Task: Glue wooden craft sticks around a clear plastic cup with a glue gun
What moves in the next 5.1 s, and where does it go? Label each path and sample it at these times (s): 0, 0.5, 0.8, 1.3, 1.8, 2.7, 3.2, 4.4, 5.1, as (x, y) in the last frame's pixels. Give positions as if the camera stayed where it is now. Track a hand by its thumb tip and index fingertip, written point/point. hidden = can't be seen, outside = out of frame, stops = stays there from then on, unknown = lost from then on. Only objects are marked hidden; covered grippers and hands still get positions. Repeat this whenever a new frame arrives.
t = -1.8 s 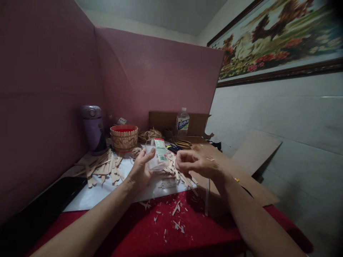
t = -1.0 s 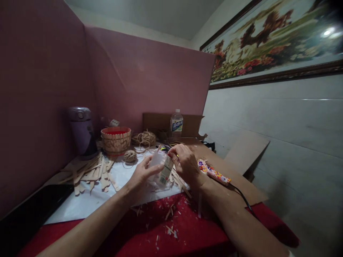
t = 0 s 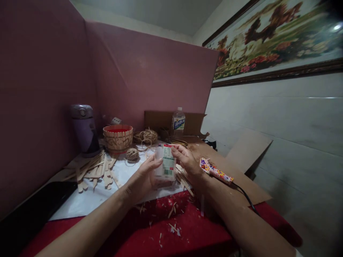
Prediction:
clear plastic cup with label: (165, 163) (158, 156) (156, 155) (154, 155) (149, 153) (149, 155) (145, 152) (151, 156) (154, 159)
floral-patterned hot glue gun: (212, 168) (212, 168) (206, 167) (211, 147) (170, 140) (175, 151) (171, 154) (178, 148) (180, 147)
left hand: (162, 158)/(168, 151) (154, 150)/(162, 148) (149, 147)/(160, 149) (148, 146)/(158, 148) (141, 144)/(155, 147) (140, 148)/(149, 148) (137, 149)/(147, 147) (142, 150)/(151, 150) (145, 150)/(155, 151)
right hand: (170, 148)/(166, 148) (198, 157)/(195, 158) (212, 176)/(204, 167) (207, 155)/(211, 160) (170, 153)/(174, 166) (171, 162)/(180, 177) (169, 165)/(180, 182) (174, 158)/(184, 181) (175, 155)/(182, 177)

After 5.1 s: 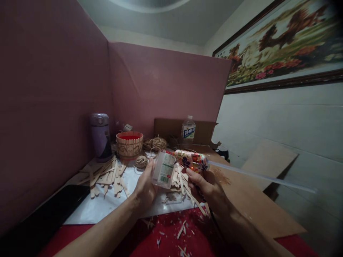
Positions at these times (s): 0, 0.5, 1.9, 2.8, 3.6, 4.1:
right hand: (187, 168)/(193, 192) (187, 167)/(186, 184) (186, 168)/(195, 193) (186, 169)/(192, 191) (187, 168)/(194, 191) (185, 170)/(195, 197)

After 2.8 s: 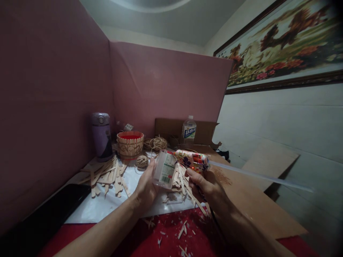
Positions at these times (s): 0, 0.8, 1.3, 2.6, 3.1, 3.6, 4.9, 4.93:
floral-patterned hot glue gun: (193, 161) (193, 161) (192, 162) (190, 168) (190, 173) (190, 177) (187, 191) (187, 192)
right hand: (187, 169)/(193, 191) (188, 168)/(195, 191) (186, 169)/(196, 196) (185, 175)/(196, 199) (183, 181)/(197, 210) (183, 185)/(198, 212) (180, 202)/(185, 226) (180, 203)/(184, 225)

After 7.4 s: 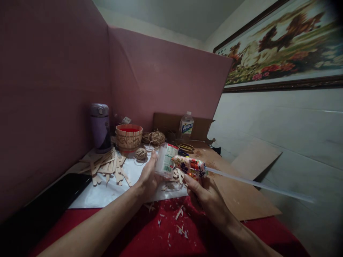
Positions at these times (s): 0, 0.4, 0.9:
right hand: (185, 174)/(193, 197) (184, 174)/(183, 191) (184, 180)/(189, 204)

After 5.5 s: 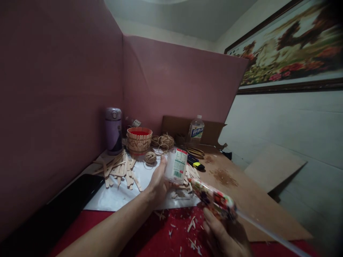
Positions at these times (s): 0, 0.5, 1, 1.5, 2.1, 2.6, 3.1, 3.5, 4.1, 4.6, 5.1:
floral-patterned hot glue gun: (214, 200) (207, 189) (205, 189) (204, 191) (204, 189) (205, 187) (205, 184) (205, 180) (208, 182) (207, 184) (208, 180)
right hand: (205, 210)/(204, 229) (202, 196)/(211, 224) (200, 197)/(212, 232) (198, 200)/(211, 233) (197, 197)/(210, 230) (198, 195)/(209, 227) (197, 191)/(205, 220) (198, 188)/(206, 211) (200, 192)/(210, 217) (198, 192)/(206, 217) (200, 187)/(206, 207)

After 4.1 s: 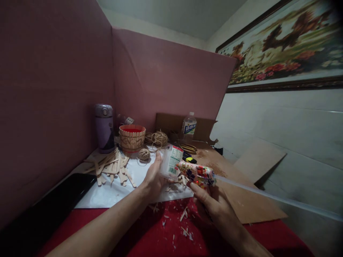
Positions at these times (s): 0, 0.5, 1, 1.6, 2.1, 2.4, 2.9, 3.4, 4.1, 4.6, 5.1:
floral-patterned hot glue gun: (198, 174) (197, 176) (198, 172) (202, 169) (226, 164) (243, 165) (257, 162) (238, 160) (205, 169) (201, 170) (200, 168)
right hand: (191, 183)/(200, 206) (189, 183)/(197, 206) (191, 179)/(196, 197) (197, 175)/(202, 201) (225, 176)/(222, 165) (238, 174)/(249, 161) (251, 172)/(269, 159) (235, 172)/(236, 161) (200, 182)/(212, 200) (194, 183)/(194, 190) (194, 181)/(197, 192)

